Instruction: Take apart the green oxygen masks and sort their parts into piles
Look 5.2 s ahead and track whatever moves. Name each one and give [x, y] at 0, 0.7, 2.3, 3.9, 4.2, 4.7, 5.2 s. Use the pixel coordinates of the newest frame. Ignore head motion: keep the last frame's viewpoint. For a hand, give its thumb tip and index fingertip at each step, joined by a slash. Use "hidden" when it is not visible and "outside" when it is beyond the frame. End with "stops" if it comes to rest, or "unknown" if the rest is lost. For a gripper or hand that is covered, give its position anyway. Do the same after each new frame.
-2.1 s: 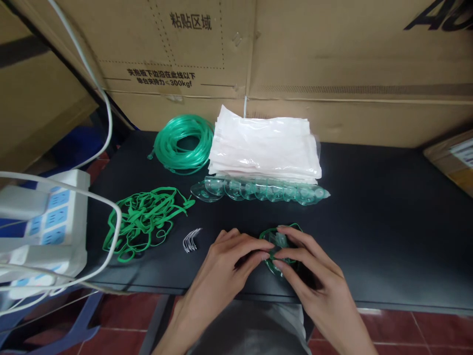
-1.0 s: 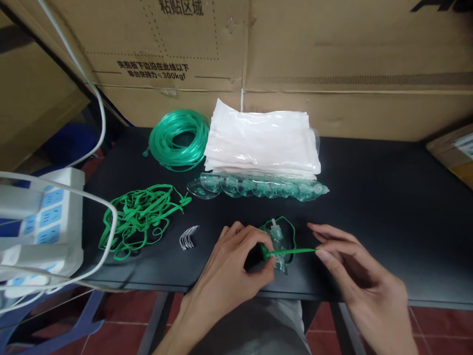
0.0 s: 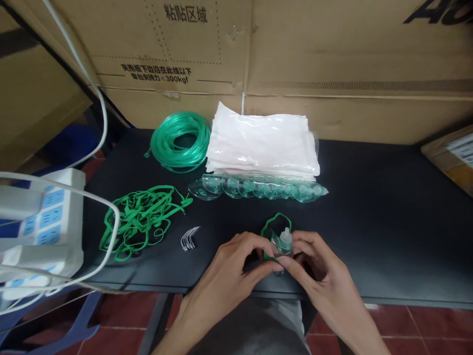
green oxygen mask with elastic strap: [282, 248] [333, 241] hidden [303, 239] [302, 239] [302, 238] [353, 239]
coiled green oxygen tube: hidden hidden hidden hidden [174, 141] [124, 109] [267, 234]
left hand: [278, 267]/[273, 257] [238, 247]/[239, 249] [200, 135]/[193, 139] [198, 154]/[195, 154] [199, 169]/[199, 171] [176, 134]/[169, 135] [314, 279]/[313, 285]
right hand: [280, 255]/[283, 243] [335, 252]/[339, 232] unknown

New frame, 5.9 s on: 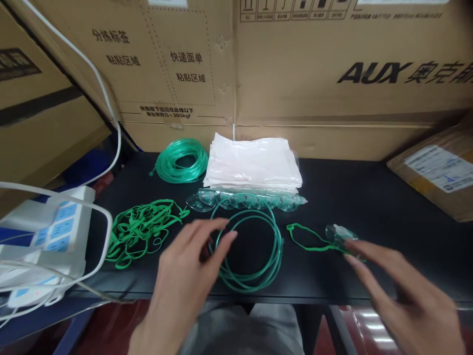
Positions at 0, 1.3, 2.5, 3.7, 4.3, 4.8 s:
green oxygen mask with elastic strap: [341, 237] [341, 237] [341, 237] hidden [278, 242] [273, 242]
coiled green oxygen tube: [248, 247] [250, 262] [248, 265] [256, 269] [256, 262] [252, 262]
left hand: [233, 237]/[231, 225] [228, 320]/[236, 317] [227, 243]/[232, 230] [244, 232]/[252, 226] [248, 239]/[258, 232] [248, 242]/[258, 238]
right hand: [344, 264]/[340, 247] [285, 251]/[285, 248] [278, 253]/[270, 240] unknown

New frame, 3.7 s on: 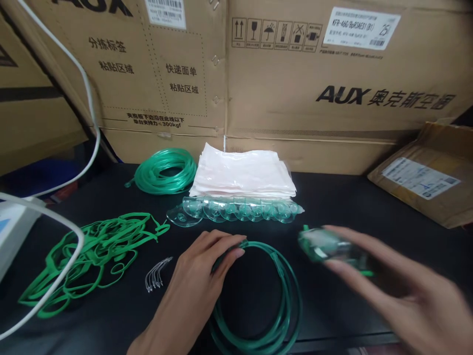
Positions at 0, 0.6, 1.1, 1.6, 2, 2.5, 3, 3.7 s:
coiled green oxygen tube: [256, 299] [256, 287] [249, 289] [256, 289] [251, 289] [252, 283] [252, 288] [252, 288]
left hand: [237, 247]/[248, 239] [243, 256]/[256, 245] [243, 262]/[256, 254] [250, 258]/[259, 267] [248, 260]/[261, 270] [242, 253]/[258, 250] [247, 263]/[256, 261] [234, 262]/[251, 271]

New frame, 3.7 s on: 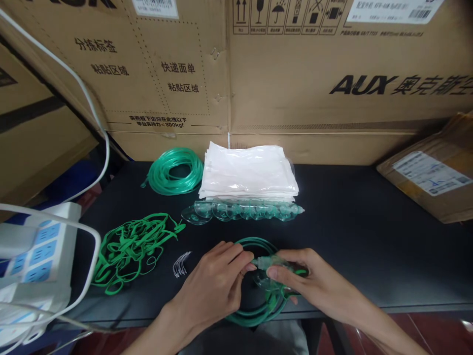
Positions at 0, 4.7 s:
green oxygen mask with elastic strap: [277, 266] [298, 270]
coiled green oxygen tube: [254, 282] [305, 304]
left hand: [240, 261]/[254, 268] [277, 345]/[303, 312]
right hand: [266, 269]/[278, 286] [302, 315]/[292, 309]

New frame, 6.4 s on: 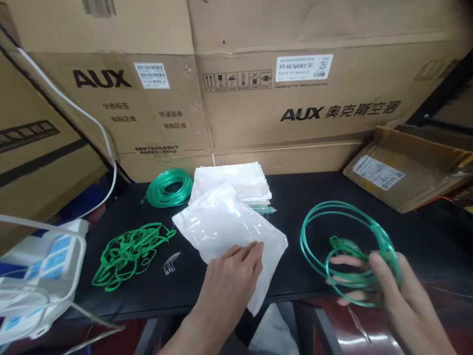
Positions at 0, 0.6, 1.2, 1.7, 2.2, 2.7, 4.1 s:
green oxygen mask with elastic strap: [349, 253] [286, 252] [280, 263] [266, 266] [257, 267] [254, 267] [247, 257]
coiled green oxygen tube: [347, 251] [300, 257] [291, 309] [282, 302] [275, 295] [272, 290] [241, 264]
white and clear plastic pouch: [231, 239] [222, 244] [219, 238] [210, 247] [209, 243] [211, 243] [229, 250]
left hand: [253, 255]/[263, 247] [248, 247]/[252, 252] [255, 257]/[263, 244] [257, 260]/[267, 243] [250, 262]/[263, 245] [257, 268]/[270, 253] [274, 294]/[288, 279]
right hand: [360, 253]/[358, 256] [315, 246]/[310, 245] [292, 280]/[298, 308] [282, 269]/[274, 252] [275, 265]/[264, 247] [275, 256]/[273, 241] [255, 278]/[254, 269]

